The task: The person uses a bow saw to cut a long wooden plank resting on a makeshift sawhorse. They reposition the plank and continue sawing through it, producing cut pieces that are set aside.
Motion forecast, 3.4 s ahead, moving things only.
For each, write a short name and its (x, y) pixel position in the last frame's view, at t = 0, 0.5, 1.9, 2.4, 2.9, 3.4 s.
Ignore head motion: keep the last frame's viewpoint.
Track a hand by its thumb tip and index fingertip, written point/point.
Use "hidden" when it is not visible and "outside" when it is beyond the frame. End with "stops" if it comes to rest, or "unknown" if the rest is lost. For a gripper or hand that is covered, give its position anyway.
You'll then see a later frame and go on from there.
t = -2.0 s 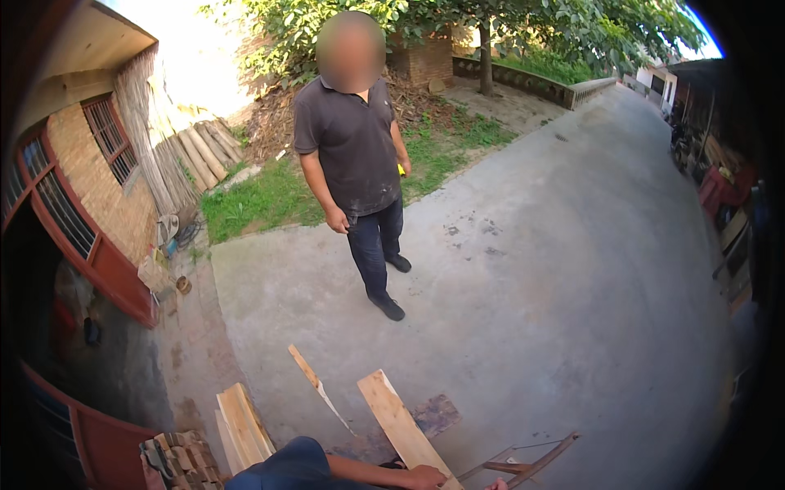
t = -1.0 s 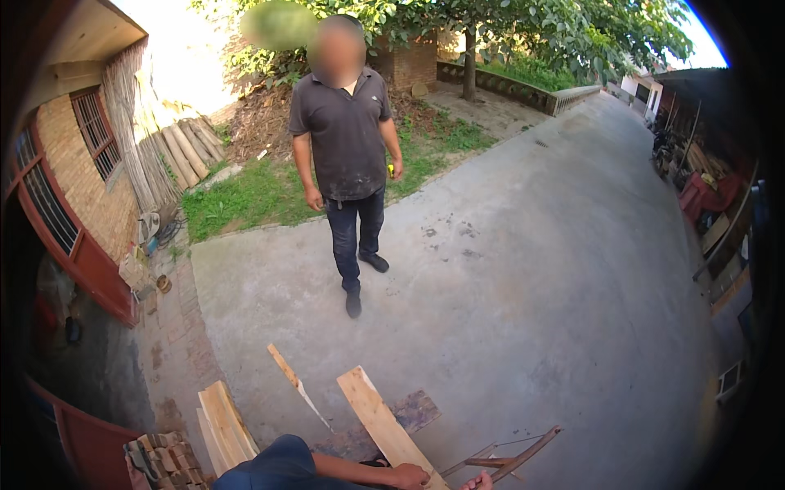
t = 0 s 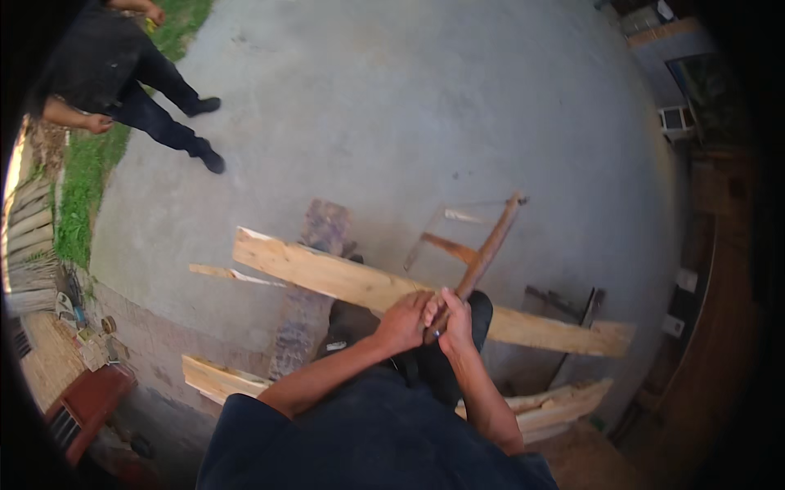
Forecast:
wooden bow saw: (459, 251) (467, 267) (467, 266) (464, 265) (460, 261) (459, 257)
left hand: (434, 327)/(435, 299) (441, 349)/(436, 340) (430, 336)/(430, 327) (433, 337)/(430, 330) stops
right hand: (447, 289)/(445, 304) (462, 313)/(459, 333) (454, 300)/(446, 319) stops

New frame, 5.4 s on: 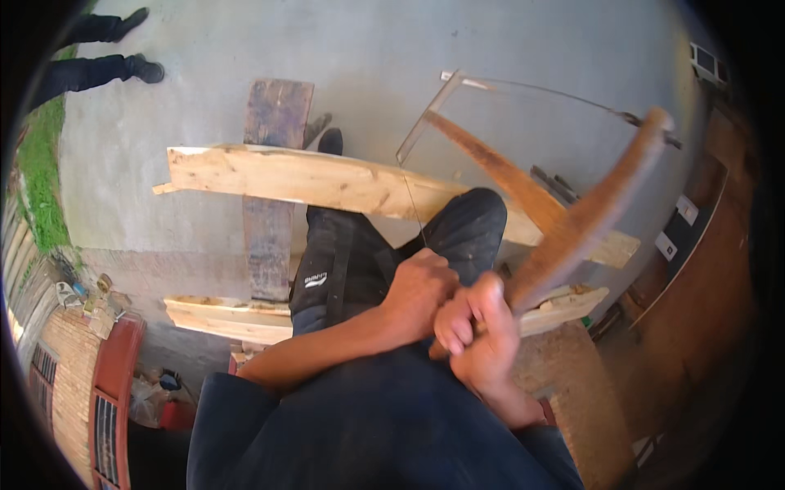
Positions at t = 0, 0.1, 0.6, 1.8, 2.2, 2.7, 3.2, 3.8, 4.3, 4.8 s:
wooden bow saw: (500, 171) (502, 170) (494, 168) (475, 146) (480, 162) (443, 136) (448, 136) (478, 151) (468, 150) (465, 153)
left hand: (453, 311)/(448, 299) (452, 307)/(442, 297) (454, 296)/(444, 286) (444, 276)/(435, 262) (454, 289)/(444, 279) (440, 251)/(428, 240) (446, 257)/(432, 252) (445, 274)/(435, 264) (448, 277)/(439, 267) (445, 273)/(439, 259)
right hand: (496, 279)/(477, 313) (492, 279)/(474, 313) (479, 267)/(469, 302) (456, 232)/(452, 266) (469, 267)/(469, 293) (433, 218)/(437, 241) (446, 229)/(447, 250) (463, 248)/(461, 272) (448, 256)/(455, 284) (447, 244)/(454, 270)

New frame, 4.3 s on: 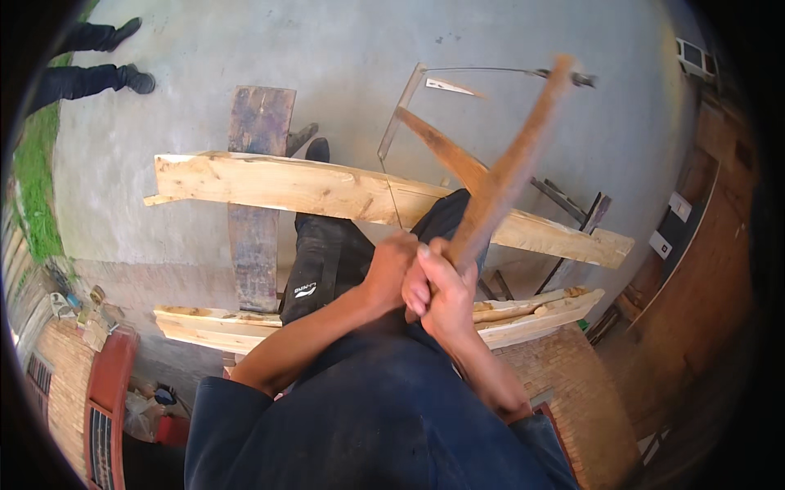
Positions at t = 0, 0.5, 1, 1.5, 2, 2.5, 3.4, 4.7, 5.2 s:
wooden bow saw: (448, 149) (445, 153) (451, 162) (451, 168) (452, 170) (443, 161) (416, 143) (411, 145) (426, 165)
left hand: (433, 281)/(424, 271) (430, 278)/(424, 264) (434, 295)/(424, 286) (440, 309)/(427, 299) (442, 319)/(426, 309) (442, 310)/(422, 297) (435, 280)/(427, 260) (433, 285)/(427, 266) (434, 295)/(424, 281)
right hand: (428, 256)/(438, 286) (428, 244)/(436, 272) (435, 272)/(443, 297) (431, 291)/(441, 317) (436, 296)/(443, 324) (421, 285)/(438, 314) (403, 255)/(419, 281) (400, 259)/(416, 285) (401, 284)/(418, 309)

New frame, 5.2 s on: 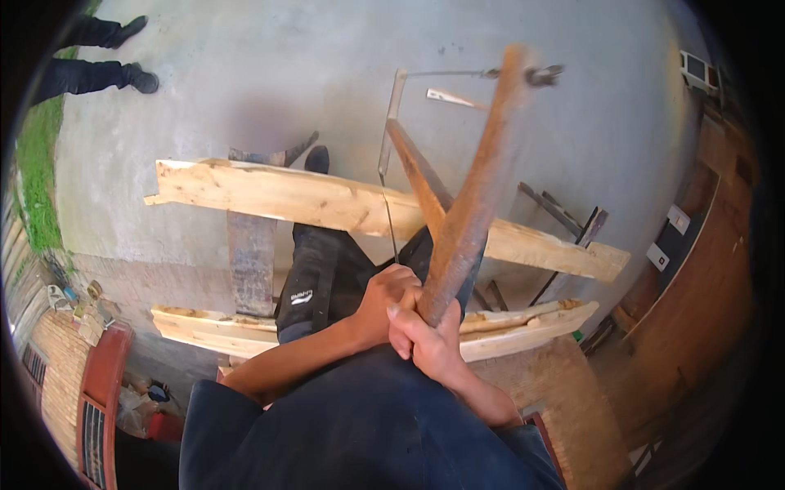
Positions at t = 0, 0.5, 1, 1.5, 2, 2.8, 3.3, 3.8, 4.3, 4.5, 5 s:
wooden bow saw: (421, 178) (389, 177) (412, 176) (389, 170) (423, 171) (422, 169) (440, 173) (436, 185) (455, 211) (463, 212) (506, 171)
long thin wood strip: hidden hidden hidden (580, 234) (540, 229) (556, 168) (508, 151) stops
left hand: (424, 304)/(415, 290) (417, 288)/(412, 272) (391, 290)/(387, 261) (403, 323)/(407, 253) (438, 307)/(416, 291) (438, 301)/(414, 294) (460, 331)/(433, 284) (411, 304)/(413, 283) (431, 343)/(421, 334) (425, 336)/(415, 326) (448, 312)/(466, 291)
right hand: (390, 295)/(406, 319) (366, 300)/(385, 298) (357, 301)/(372, 302) (366, 303)/(382, 286) (478, 224)/(483, 198) (559, 166)/(556, 159) (494, 281)/(474, 225) (435, 301)/(434, 313) (438, 360)/(445, 367) (432, 347)/(439, 356) (495, 321)/(494, 331)

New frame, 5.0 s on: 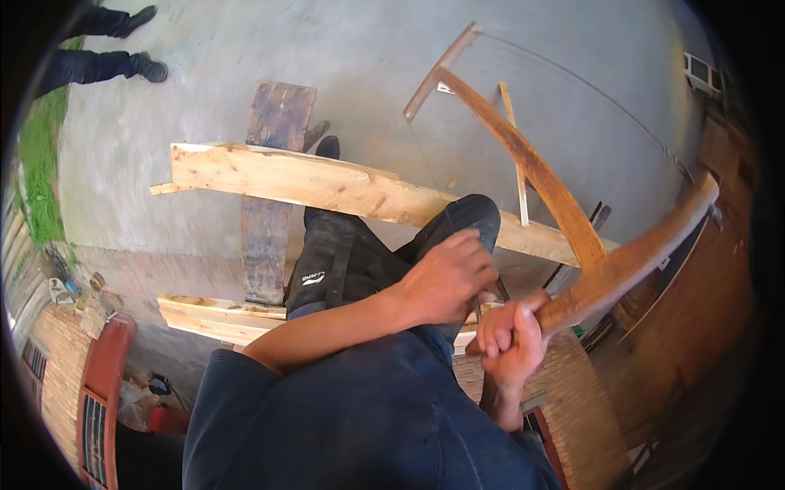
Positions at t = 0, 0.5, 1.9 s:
wooden bow saw: (530, 162) (451, 117) (531, 206)
left hand: (470, 295)/(488, 274) (456, 189)/(417, 117) (454, 286)/(467, 253)
right hand: (521, 299)/(518, 308) (382, 266)/(404, 234) (534, 260)/(531, 266)

